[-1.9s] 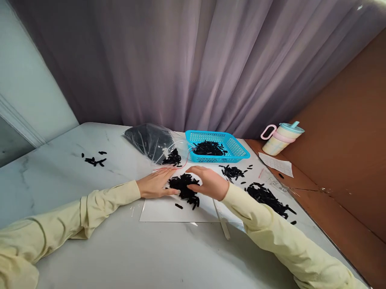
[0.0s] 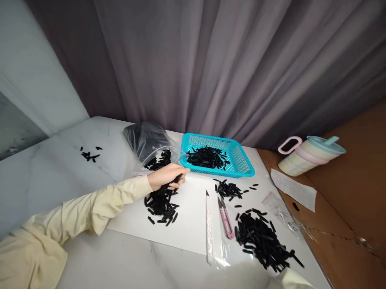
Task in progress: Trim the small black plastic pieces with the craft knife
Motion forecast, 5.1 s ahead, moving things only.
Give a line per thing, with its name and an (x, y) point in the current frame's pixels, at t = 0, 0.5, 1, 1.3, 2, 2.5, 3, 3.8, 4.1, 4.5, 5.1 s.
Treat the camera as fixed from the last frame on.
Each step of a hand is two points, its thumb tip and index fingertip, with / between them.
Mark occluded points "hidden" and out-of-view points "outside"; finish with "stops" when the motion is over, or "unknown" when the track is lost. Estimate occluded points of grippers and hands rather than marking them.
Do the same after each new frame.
handful of small black plastic pieces: (176, 180) (168, 183) (172, 184) (176, 184) hidden hidden hidden hidden hidden hidden hidden
small black plastic piece: hidden hidden hidden (180, 184) (190, 199) (191, 199) (193, 198) (191, 203) (189, 200) stops
left hand: (194, 167)/(182, 177) (182, 167)/(178, 174) (182, 172)/(175, 175) (183, 174)/(179, 175) (195, 190)/(181, 200) (191, 194)/(177, 203) (193, 187)/(178, 196) (193, 197)/(178, 206) (191, 193)/(175, 203) stops

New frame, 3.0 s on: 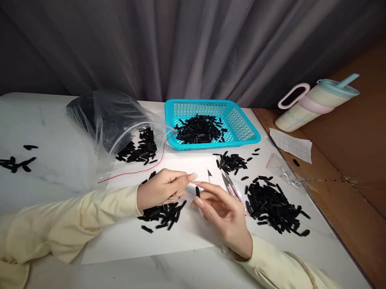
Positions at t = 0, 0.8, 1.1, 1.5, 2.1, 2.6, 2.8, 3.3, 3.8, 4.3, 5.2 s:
left hand: (196, 177)/(177, 193) (199, 191)/(179, 207) (195, 186)/(175, 205) (193, 186)/(175, 205) (194, 187)/(177, 205) (195, 188)/(177, 205) (194, 187)/(177, 205) (194, 186)/(175, 206) (193, 186)/(177, 205) (192, 188)/(186, 197) (192, 191)/(187, 196)
right hand: (197, 201)/(195, 185) (193, 205)/(200, 203) (195, 204)/(195, 203) (199, 202)/(194, 202) (198, 203)/(194, 197) (199, 203)/(194, 199) (200, 202)/(195, 199) (200, 203)/(194, 199) (199, 201)/(194, 198) (200, 199)/(197, 192) (200, 198)/(198, 196)

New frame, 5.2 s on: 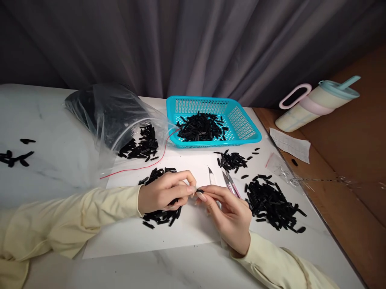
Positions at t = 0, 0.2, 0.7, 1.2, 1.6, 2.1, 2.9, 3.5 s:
small black plastic piece: (199, 191) (199, 191) (232, 107) hidden hidden hidden hidden hidden
small black plastic piece: hidden hidden hidden hidden (181, 181) (198, 189) (208, 187) (208, 192)
left hand: (195, 188)/(190, 193) (194, 188)/(190, 194) (193, 172)/(191, 190) (188, 163)/(190, 190) (190, 161)/(189, 193) (199, 176)/(182, 194) (199, 179)/(190, 191) (201, 189)/(181, 205)
right hand: (202, 195)/(201, 193) (202, 196)/(201, 192) (237, 117)/(236, 103) (183, 187)/(177, 167) (189, 183)/(183, 161) (204, 190)/(200, 188) (207, 193)/(210, 186) (204, 195)/(212, 193)

